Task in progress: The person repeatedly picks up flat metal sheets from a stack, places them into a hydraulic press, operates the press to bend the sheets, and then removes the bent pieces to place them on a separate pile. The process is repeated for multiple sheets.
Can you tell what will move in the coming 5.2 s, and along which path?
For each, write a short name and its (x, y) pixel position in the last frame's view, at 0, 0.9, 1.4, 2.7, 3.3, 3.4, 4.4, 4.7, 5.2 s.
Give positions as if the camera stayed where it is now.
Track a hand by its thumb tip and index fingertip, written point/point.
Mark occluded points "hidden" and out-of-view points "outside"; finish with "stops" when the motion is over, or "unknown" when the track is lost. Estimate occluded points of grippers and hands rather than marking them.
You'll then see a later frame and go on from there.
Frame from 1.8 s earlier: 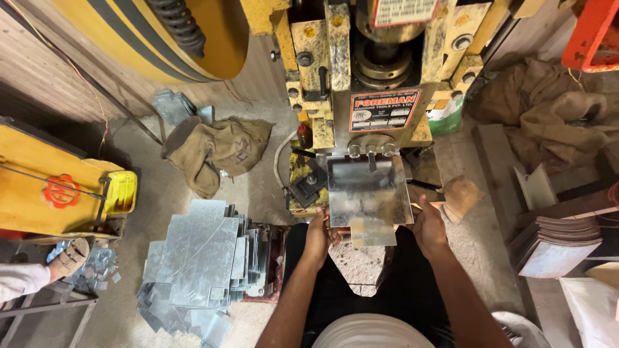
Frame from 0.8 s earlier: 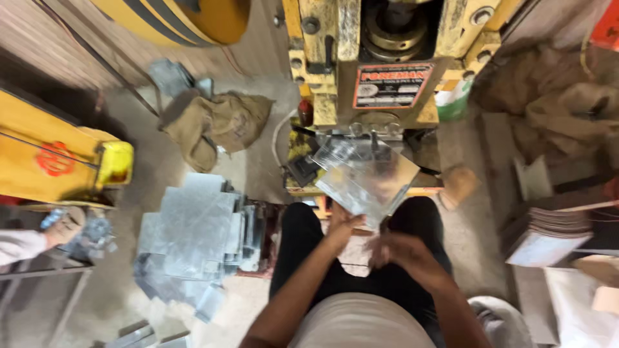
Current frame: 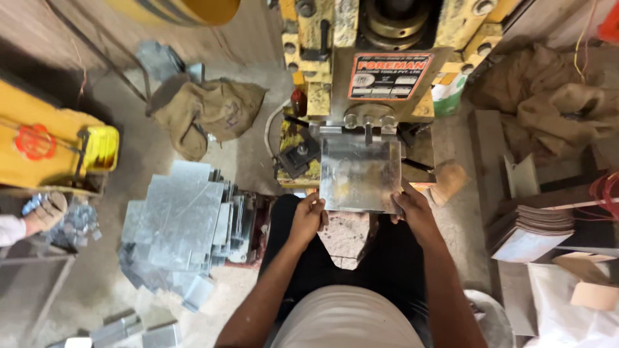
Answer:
notched galvanized metal sheet: (361, 174) (359, 164) (361, 152) (361, 157) (364, 145) (362, 149) (362, 156) (360, 144) (360, 144)
left hand: (322, 201)/(327, 199) (306, 181)/(328, 183) (299, 169)/(327, 165) (338, 191)/(339, 185) (368, 169)/(373, 177) (367, 160)/(375, 174) (336, 183)/(322, 161) (329, 165)/(324, 147) (329, 164)/(314, 157)
right hand: (394, 194)/(390, 179) (408, 179)/(396, 172) (416, 153)/(393, 156) (372, 182)/(363, 187) (393, 184)/(375, 189) (396, 185)/(377, 189) (379, 178)/(401, 147) (381, 166)/(400, 137) (380, 164)/(401, 141)

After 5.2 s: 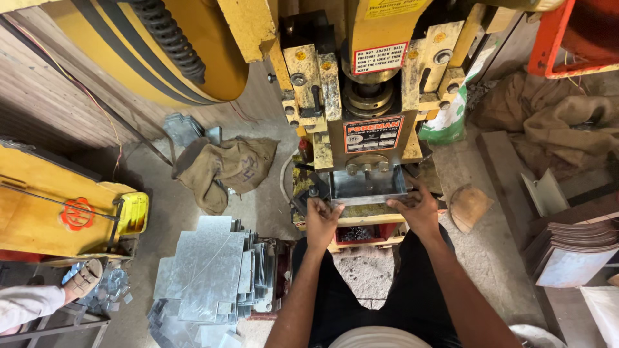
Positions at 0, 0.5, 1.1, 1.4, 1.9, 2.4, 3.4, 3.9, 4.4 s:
notched galvanized metal sheet: (368, 186) (369, 199) outside hidden hidden hidden hidden hidden hidden
notched galvanized metal sheet: (202, 276) (202, 276) (202, 276) (202, 276) (203, 269) (285, 251) (368, 212) (375, 200) (384, 194)
left hand: (341, 207)/(326, 202) (347, 232)/(328, 208) (348, 262)/(348, 258) (232, 245)/(209, 238) (185, 245)/(160, 247) (283, 275)/(279, 274) (336, 225)/(344, 227) (311, 217)/(342, 215) (333, 222)/(362, 213)
right hand: (389, 202)/(406, 178) (414, 199)/(407, 197) (292, 337)/(278, 336) (311, 291)/(298, 288) (349, 275)/(338, 273) (385, 246)/(364, 261) (405, 226)/(409, 205) (436, 203)/(413, 201) (393, 236)/(387, 223)

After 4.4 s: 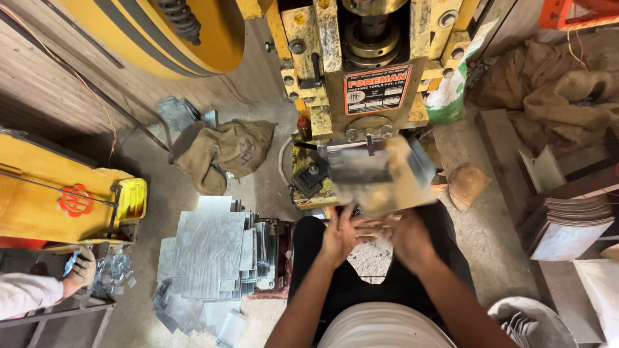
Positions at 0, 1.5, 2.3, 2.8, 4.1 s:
notched galvanized metal sheet: (379, 177) (365, 184) (363, 187) (364, 185) (368, 177)
left hand: (329, 208)/(357, 199) (311, 206)/(338, 206) (340, 211)/(340, 202) (339, 211)/(340, 202) (373, 185)/(380, 195)
right hand: (388, 220)/(383, 208) (434, 186)/(416, 180) (378, 213)/(369, 215) (379, 205)/(372, 212) (418, 210)/(396, 218)

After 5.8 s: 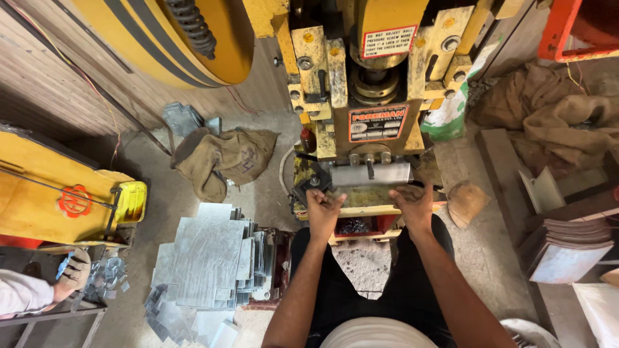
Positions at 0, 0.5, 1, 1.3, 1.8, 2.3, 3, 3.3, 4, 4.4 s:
notched galvanized metal sheet: (370, 176) (374, 199) (243, 307) outside hidden hidden hidden hidden hidden hidden
notched galvanized metal sheet: (201, 263) (201, 263) (201, 263) (201, 263) (201, 253) (251, 235) (379, 225) (378, 207) (372, 204) (375, 200)
left hand: (343, 194)/(323, 192) (354, 233)/(339, 214) (344, 246)/(361, 248) (304, 232)/(309, 228) (178, 236)/(167, 236) (260, 255)/(261, 251) (348, 245)/(342, 252) (332, 221)/(336, 227) (336, 217)/(343, 218) (323, 214)/(344, 215)
right hand: (392, 191)/(413, 178) (421, 193)/(415, 192) (304, 293)/(287, 274) (308, 300)/(290, 287) (355, 258)/(342, 253) (386, 243)/(371, 248) (427, 238)/(417, 224) (410, 232)/(406, 222) (417, 209)/(413, 196) (434, 203)/(412, 199)

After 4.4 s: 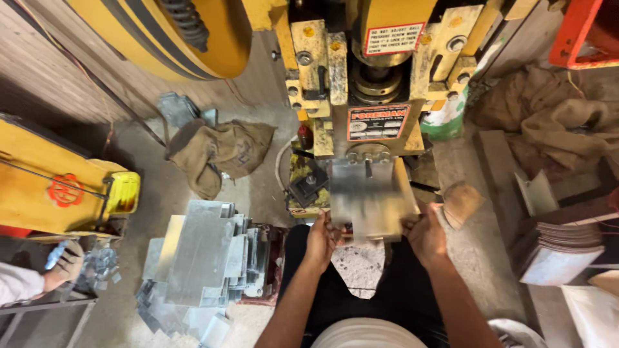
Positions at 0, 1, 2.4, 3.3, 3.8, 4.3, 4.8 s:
notched galvanized metal sheet: (372, 198) (369, 198) (367, 191) (372, 183) (371, 183) (373, 181) (384, 221)
left hand: (320, 211)/(341, 213) (353, 228)/(348, 211) (313, 208)/(333, 213) (342, 205)/(348, 204) (343, 210)/(343, 208) (372, 197)/(380, 209) (356, 229)/(364, 234)
right hand: (431, 203)/(409, 199) (419, 221)/(418, 211) (423, 212)/(399, 208) (387, 210)/(388, 203) (380, 209)/(375, 211) (391, 222)/(382, 227) (429, 205)/(399, 200)

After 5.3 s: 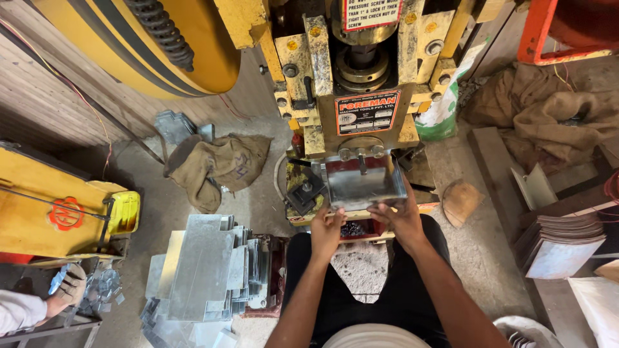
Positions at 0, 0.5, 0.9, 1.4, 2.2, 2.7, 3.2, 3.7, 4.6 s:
notched galvanized metal sheet: (364, 182) (364, 179) (361, 180) (358, 201) outside hidden hidden hidden hidden
notched galvanized metal sheet: (202, 274) (202, 274) (202, 274) (202, 274) (202, 274) (204, 261) (262, 241) (380, 220) (362, 206)
left hand: (343, 211)/(331, 197) (336, 201)/(328, 186) (336, 200)/(315, 199) (344, 236)/(331, 217) (273, 232)/(265, 225) (193, 227)/(165, 235) (275, 272)/(276, 272) (347, 245)/(347, 244) (321, 219)/(337, 226)
right hand: (380, 207)/(400, 176) (386, 198)/(399, 177) (383, 197)/(401, 176) (405, 193)/(409, 183) (289, 295)/(278, 298) (331, 269)/(319, 272) (388, 244)/(372, 251) (412, 234)/(400, 224) (411, 207)/(401, 197)

